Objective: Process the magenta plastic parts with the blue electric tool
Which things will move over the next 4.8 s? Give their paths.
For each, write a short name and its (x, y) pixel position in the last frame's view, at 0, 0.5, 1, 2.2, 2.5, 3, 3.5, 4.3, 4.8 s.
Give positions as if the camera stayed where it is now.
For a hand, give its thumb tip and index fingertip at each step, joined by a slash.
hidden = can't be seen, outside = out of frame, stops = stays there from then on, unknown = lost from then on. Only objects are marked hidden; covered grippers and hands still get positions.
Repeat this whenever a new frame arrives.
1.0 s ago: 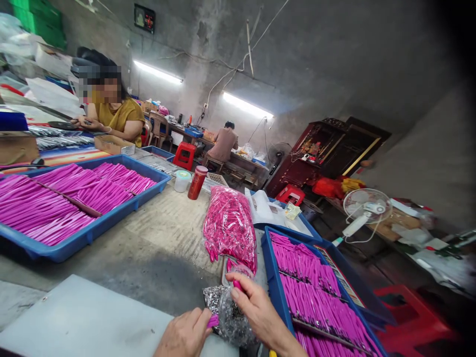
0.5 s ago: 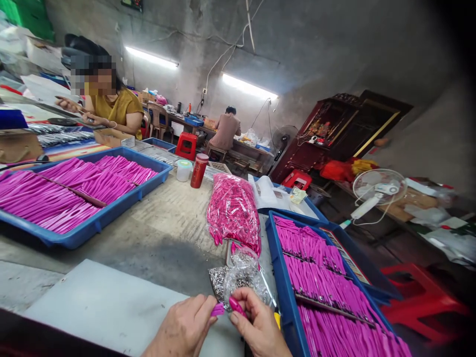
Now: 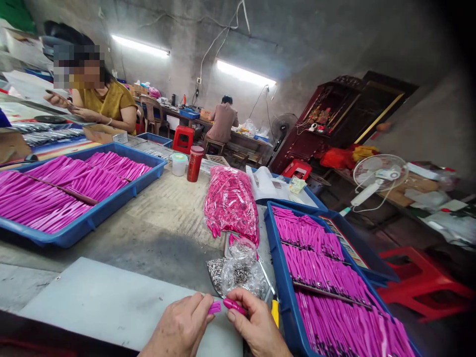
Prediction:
magenta plastic handles: (214, 308) (215, 310) (217, 311) (213, 329) (214, 331) (212, 340) (210, 343) (212, 344) (209, 348)
glossy dark pink plastic caps: (234, 305) (235, 307) (237, 311) (233, 328) (234, 331) (233, 338) (232, 341) (232, 339) (230, 343)
left hand: (211, 312)/(215, 307) (212, 313)/(216, 310) (213, 316)/(216, 314) (207, 333)/(208, 341) (208, 339)/(210, 344) (211, 347)/outside (214, 351)/outside (220, 353)/outside (214, 355)/outside
right hand: (228, 312)/(225, 306) (229, 311)/(226, 306) (230, 315)/(227, 308) (227, 334)/(223, 331) (228, 337)/(223, 334) (231, 347)/(222, 336) (229, 350)/(220, 343) (231, 346)/(220, 339) (230, 352)/(219, 344)

